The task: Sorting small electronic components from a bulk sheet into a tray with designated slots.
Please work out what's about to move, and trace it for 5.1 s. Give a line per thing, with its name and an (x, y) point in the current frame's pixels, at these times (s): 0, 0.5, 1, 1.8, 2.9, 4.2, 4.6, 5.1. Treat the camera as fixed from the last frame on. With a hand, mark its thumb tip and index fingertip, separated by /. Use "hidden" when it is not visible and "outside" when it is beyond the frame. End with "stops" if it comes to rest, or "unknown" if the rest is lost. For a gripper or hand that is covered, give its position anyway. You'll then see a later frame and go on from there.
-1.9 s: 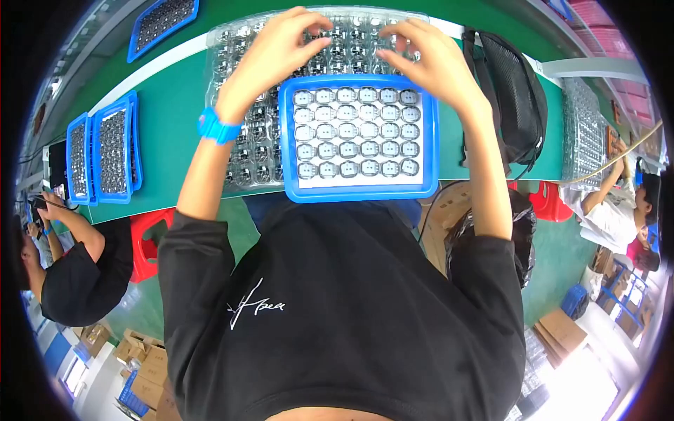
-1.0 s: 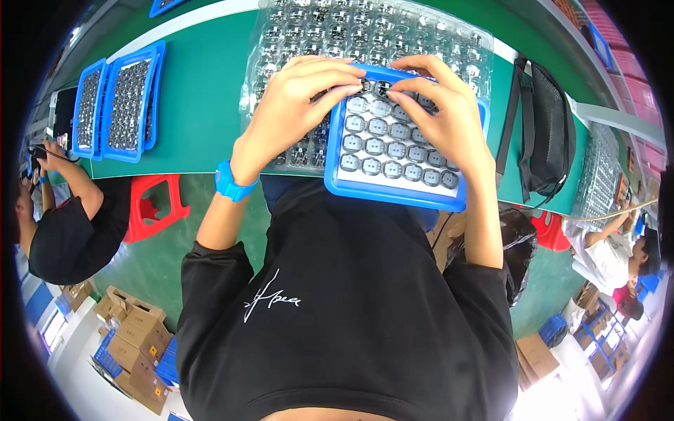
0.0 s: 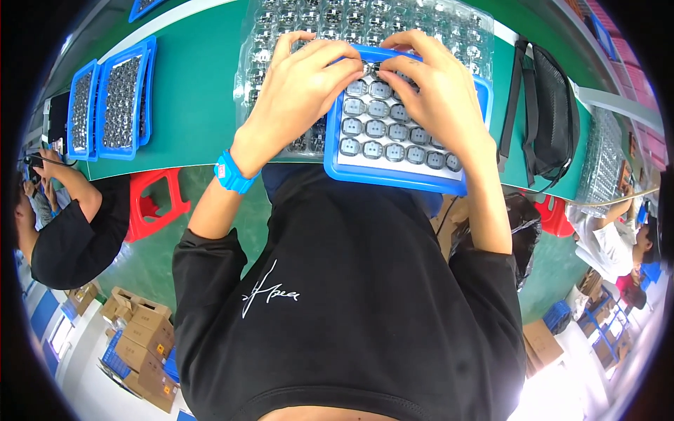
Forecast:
small round electronic module: hidden hidden hidden (373, 6) (361, 87) stops
small round electronic module: hidden hidden hidden hidden hidden hidden (466, 32) (420, 59)
small round electronic module: hidden hidden hidden hidden hidden hidden (480, 21) (524, 43)
left hand: (352, 77)/(355, 67) (357, 76)/(356, 66) (356, 75)/(357, 59) (377, 10)/outside (348, 93)/(349, 85) (386, 64)/(368, 54) (474, 40)/(462, 29) (466, 10)/(457, 3)
right hand: (387, 75)/(389, 66) (386, 76)/(388, 68) (389, 74)/(388, 65) outside (392, 100)/(390, 88) (441, 58)/(445, 50) (481, 23)/(479, 22) (530, 59)/(529, 50)

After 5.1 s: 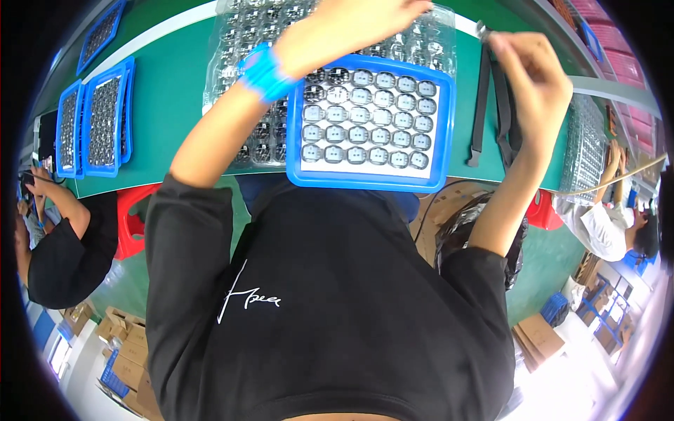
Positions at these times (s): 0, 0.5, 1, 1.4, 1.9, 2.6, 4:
small round electronic module: (381, 59) (310, 115) (316, 113) stops
small round electronic module: (482, 31) (334, 112) stops
left hand: (422, 6)/(413, 0) (293, 130)/(298, 119) (303, 126)/(310, 113) (303, 127)/(309, 115) (313, 113)/(311, 97) (321, 53)/(315, 45) (300, 146)/(309, 133)
right hand: (491, 46)/(491, 38) (347, 127)/(346, 117) (347, 125)/(348, 115) (346, 127)/(347, 119) (346, 118)/(351, 107) (373, 58)/(372, 46) (344, 144)/(346, 136)

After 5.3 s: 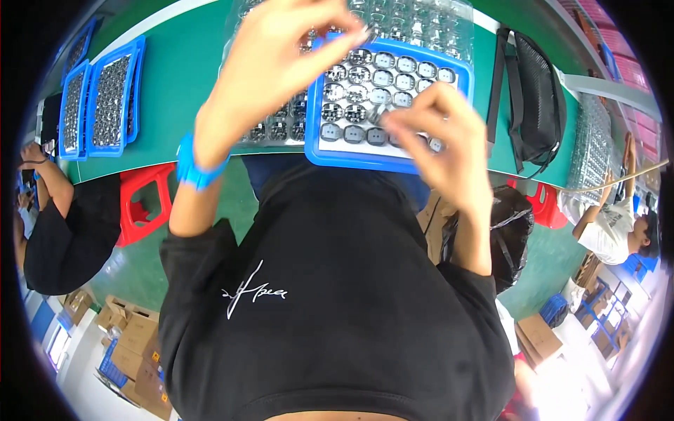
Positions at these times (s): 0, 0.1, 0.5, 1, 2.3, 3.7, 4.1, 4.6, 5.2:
small round electronic module: (366, 35) (332, 102) (327, 134) (332, 133) (338, 142) stops
small round electronic module: (378, 114) (355, 140) (348, 134) (349, 134) (361, 142) stops
small round electronic module: hidden hidden hidden hidden (365, 25) (394, 70) stops
small round electronic module: hidden hidden hidden hidden (376, 29) (414, 72) stops
small round electronic module: hidden hidden hidden hidden hidden hidden hidden (393, 39) (379, 80)
small round electronic module: hidden hidden hidden hidden hidden hidden hidden (451, 58) (398, 98)
left hand: (356, 44)/(349, 36) (317, 105)/(317, 93) (314, 144)/(316, 133) (314, 149)/(321, 136) (358, 24)/(353, 16) (349, 37)/(353, 24) (310, 68)/(316, 49) (396, 39)/(389, 30) (365, 80)/(371, 68)
right hand: (394, 123)/(392, 109) (371, 150)/(368, 139) (360, 148)/(356, 138) (361, 146)/(359, 137) (379, 34)/(382, 25) (423, 68)/(427, 51) (461, 94)/(466, 74) (455, 59)/(457, 53) (414, 110)/(412, 96)

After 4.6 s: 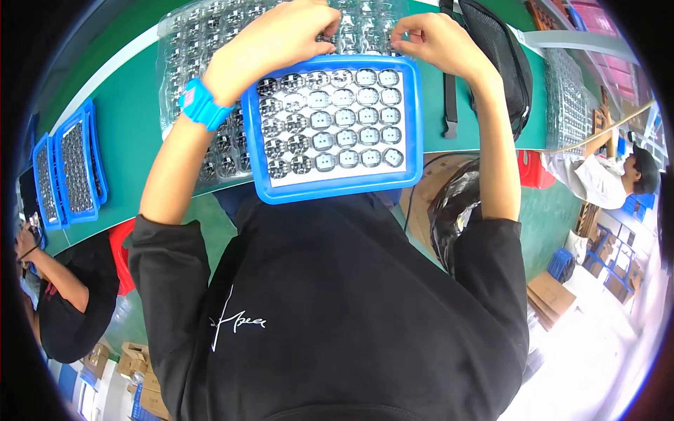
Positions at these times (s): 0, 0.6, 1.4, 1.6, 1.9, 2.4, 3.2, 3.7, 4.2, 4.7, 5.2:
blue plastic tray of watch cases: (333, 127) (333, 127) (333, 127) (333, 127) (333, 127) (333, 127) (332, 143) stops
small round electronic module: (326, 40) (313, 91) (324, 98) (325, 98) (326, 98) (323, 102) (319, 116) stops
small round electronic module: (395, 44) (340, 102) (341, 97) (341, 98) (340, 97) (343, 100) (342, 114) stops
small round electronic module: hidden hidden hidden hidden hidden hidden hidden (291, 64) (300, 128) (324, 137) (326, 137)
small round electronic module: hidden hidden hidden hidden hidden hidden hidden (306, 62) (349, 129) (343, 135) (342, 135)
left hand: (328, 40)/(320, 33) (296, 96)/(299, 82) (317, 107)/(317, 99) (316, 109)/(315, 102) (317, 110)/(319, 101) (311, 113)/(306, 94) (253, 141)/(242, 107) (286, 63)/(281, 51) (286, 133)/(280, 122) (315, 151)/(312, 141) (314, 152)/(315, 141)
right hand: (398, 44)/(400, 37) (358, 111)/(352, 98) (354, 107)/(354, 97) (353, 107)/(354, 99) (351, 107)/(351, 98) (345, 110)/(353, 89) (419, 103)/(424, 82) (315, 63)/(315, 55) (372, 132)/(363, 120) (361, 147)/(356, 136) (358, 148)/(356, 138)

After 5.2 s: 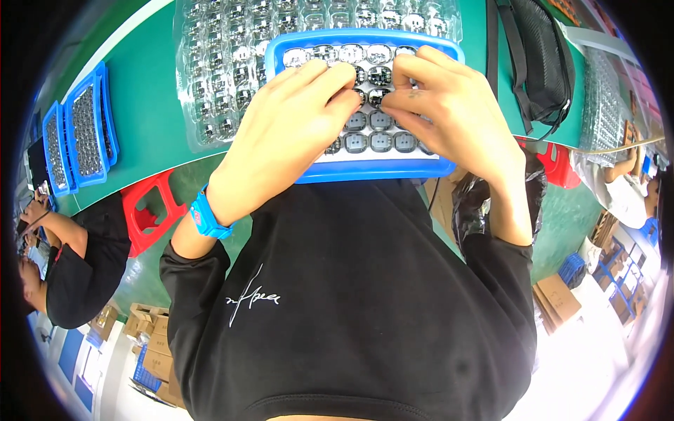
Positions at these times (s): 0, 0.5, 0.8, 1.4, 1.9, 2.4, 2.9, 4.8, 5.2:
small round electronic module: (377, 98) (375, 98) (374, 98) (383, 97) (388, 130) (382, 158) (356, 170) (374, 100) (377, 100)
gray watch case: (379, 99) (379, 99) (379, 99) (384, 97) (391, 130) (384, 160) (357, 170) (375, 100) (377, 100)
left hand: (344, 113)/(346, 101) (334, 121)/(341, 106) (338, 120)/(346, 102) (372, 115)/(377, 100) (365, 145)/(376, 131) (359, 160)/(359, 149) (327, 176)/(319, 167) (372, 116)/(391, 87) (374, 19)/(366, 3)
right hand: (394, 114)/(392, 103) (390, 111)/(388, 102) (392, 112)/(388, 102) (432, 119)/(437, 112) (391, 152)/(389, 110) (384, 190)/(375, 135) (368, 195)/(357, 142) (447, 137)/(456, 95) (421, 25)/(414, 10)

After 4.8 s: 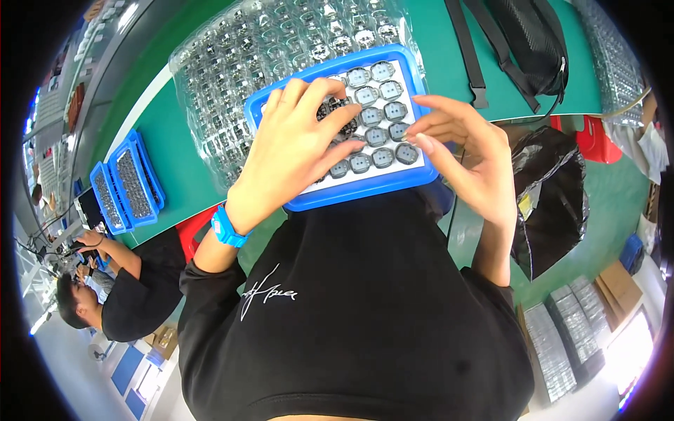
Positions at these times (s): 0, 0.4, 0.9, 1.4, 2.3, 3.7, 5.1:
small round electronic module: hidden hidden hidden (339, 152) (344, 144) (351, 143) (338, 143)
small round electronic module: hidden (366, 35) (351, 34) (368, 147) (364, 142) (368, 140) (362, 138)
left hand: (350, 141)/(356, 110) (329, 50)/(319, 37) (319, 35)/(313, 30) (323, 176)/(317, 169) (330, 164)/(329, 154) (327, 168)/(328, 159) (366, 30)/(354, 21)
right hand: (419, 144)/(414, 99) (373, 39)/(363, 26) (356, 34)/(360, 25) (384, 161)/(368, 152) (376, 157)/(371, 151) (384, 155)/(368, 147) (404, 25)/(406, 17)

